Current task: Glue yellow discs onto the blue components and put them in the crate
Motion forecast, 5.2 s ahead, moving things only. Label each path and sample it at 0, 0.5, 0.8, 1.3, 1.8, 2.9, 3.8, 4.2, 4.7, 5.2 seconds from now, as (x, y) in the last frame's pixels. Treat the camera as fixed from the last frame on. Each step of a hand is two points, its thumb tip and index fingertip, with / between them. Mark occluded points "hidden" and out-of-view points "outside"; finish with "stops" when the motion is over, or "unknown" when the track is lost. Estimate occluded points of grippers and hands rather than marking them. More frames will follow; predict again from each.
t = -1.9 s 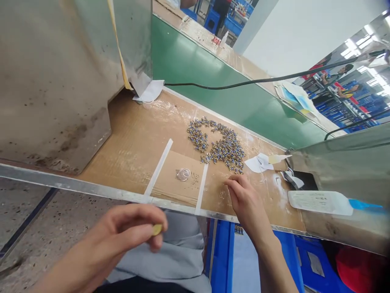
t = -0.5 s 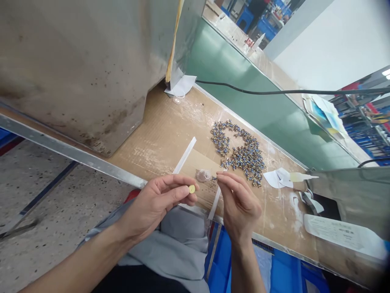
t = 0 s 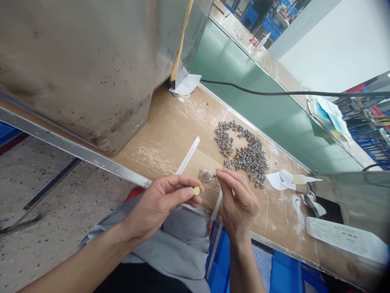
yellow disc: (197, 190) (197, 191) (197, 191) (197, 191) (197, 191) (197, 193) (209, 208) stops
small blue metal component: (214, 175) (213, 175) (214, 175) (215, 176) (216, 175) (225, 179) (216, 208) stops
left hand: (199, 189)/(200, 186) (198, 189)/(201, 187) (198, 190)/(201, 187) (199, 189)/(202, 186) (199, 189)/(201, 187) (198, 190)/(201, 184) (214, 207)/(213, 201) (214, 207)/(213, 201) (215, 206)/(214, 202) (217, 207)/(214, 204)
right hand: (222, 179)/(215, 176) (223, 179)/(214, 176) (224, 177)/(215, 175) (224, 177)/(216, 175) (225, 177)/(219, 174) (231, 183)/(229, 179) (222, 210)/(221, 207) (221, 211)/(221, 208) (222, 210)/(221, 208) (221, 214)/(220, 210)

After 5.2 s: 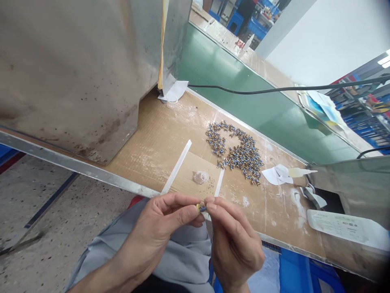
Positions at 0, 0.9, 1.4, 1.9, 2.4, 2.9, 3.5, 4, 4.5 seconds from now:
yellow disc: (200, 207) (202, 205) (202, 205) (206, 207) (205, 209) (208, 217) (208, 216) (199, 221) (200, 226)
small blue metal component: (204, 208) (204, 209) (205, 209) (208, 212) (208, 213) (212, 223) (211, 221) (209, 222) (212, 227)
left hand: (205, 207)/(204, 205) (203, 206)/(203, 203) (204, 209)/(201, 206) (204, 215)/(204, 213) (206, 216)/(204, 215) (209, 222)/(209, 225) (208, 222)/(210, 224) (203, 223)/(201, 212) (202, 228)/(197, 224)
right hand: (212, 214)/(209, 209) (214, 217)/(209, 213) (214, 218)/(211, 217) (215, 222)/(212, 222) (215, 222)/(212, 224) (215, 232)/(215, 236) (219, 227)/(219, 231) (212, 226)/(209, 216) (213, 229)/(209, 224)

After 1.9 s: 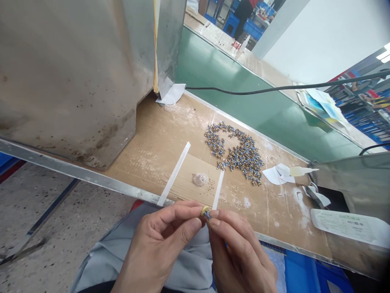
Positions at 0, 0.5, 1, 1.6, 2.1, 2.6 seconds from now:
yellow disc: (205, 210) (205, 212) (208, 220) (207, 219) (198, 224) (200, 229)
small blue metal component: (207, 215) (207, 217) (211, 226) (211, 224) (208, 225) (211, 230)
left hand: (204, 218)/(204, 216) (205, 220)/(204, 218) (208, 225)/(208, 228) (207, 225)/(209, 228) (203, 227)/(201, 215) (202, 231)/(197, 228)
right hand: (214, 225)/(211, 225) (214, 226)/(211, 228) (215, 235)/(214, 240) (219, 230)/(218, 234) (211, 229)/(208, 219) (213, 233)/(208, 228)

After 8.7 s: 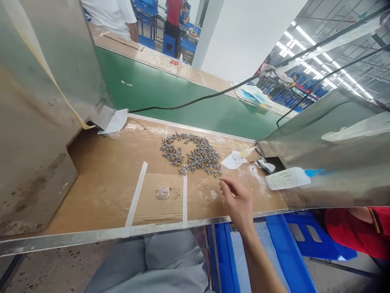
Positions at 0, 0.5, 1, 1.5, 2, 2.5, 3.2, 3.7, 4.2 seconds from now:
small blue metal component: hidden (208, 170) (207, 173) (206, 179) (204, 185) (201, 193) (172, 236) (168, 239) (172, 197)
yellow disc: hidden hidden hidden hidden hidden (132, 227) hidden hidden (148, 228)
right hand: (225, 183)/(220, 182) (214, 174)/(207, 172) (209, 176)/(208, 176) (209, 181)/(206, 181) (207, 192)/(203, 195) (202, 195)/(200, 192) (178, 231)/(175, 228) (172, 237)/(169, 238) (175, 196)/(175, 193)

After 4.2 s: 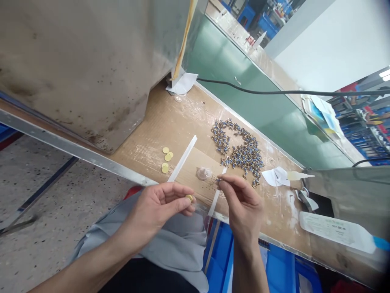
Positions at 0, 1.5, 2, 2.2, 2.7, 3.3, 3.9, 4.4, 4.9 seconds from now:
small blue metal component: (218, 181) (209, 172) (214, 172) (215, 173) (215, 175) (209, 200) (210, 205) (214, 208) (213, 210)
yellow disc: (190, 198) (186, 190) (185, 190) (186, 189) (186, 190) (193, 196) (198, 200) (196, 197) (201, 205)
left hand: (195, 200)/(194, 195) (190, 190)/(188, 186) (191, 190)/(188, 186) (191, 191)/(189, 186) (191, 190)/(190, 185) (197, 199)/(196, 190) (201, 201)/(197, 199) (200, 197)/(202, 195) (207, 209)/(210, 202)
right hand: (222, 182)/(222, 179) (217, 175)/(212, 171) (221, 174)/(218, 172) (221, 175)/(218, 172) (222, 178)/(218, 176) (215, 204)/(216, 200) (216, 207)/(215, 205) (220, 210)/(221, 208) (219, 212)/(219, 210)

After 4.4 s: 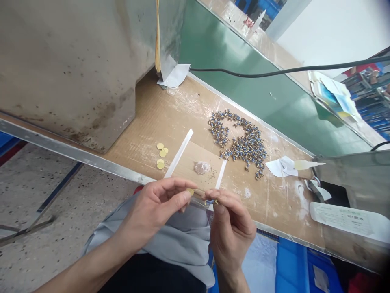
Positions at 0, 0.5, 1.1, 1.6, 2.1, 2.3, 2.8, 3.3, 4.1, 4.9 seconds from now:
small blue metal component: (210, 202) (208, 204) (206, 203) (206, 205) (205, 206) (205, 206) (203, 206) (202, 207) (208, 213) (210, 216)
yellow disc: (191, 192) (196, 200) (198, 204) (198, 205) (198, 207) (198, 208) hidden hidden (205, 208) (204, 211)
left hand: (194, 192)/(197, 189) (202, 204)/(205, 196) (197, 208)/(214, 194) (196, 208)/(214, 195) (196, 209)/(211, 201) (194, 209)/(210, 200) (198, 211)/(209, 198) (196, 217)/(209, 198) (203, 217)/(211, 196) (198, 217)/(206, 219)
right hand: (217, 204)/(216, 202) (215, 206)/(214, 204) (212, 208)/(212, 204) (213, 208)/(212, 205) (212, 210)/(210, 206) (213, 210)/(210, 207) (214, 214)/(208, 210) (213, 214)/(207, 209) (216, 219)/(216, 220) (216, 233)/(213, 226)

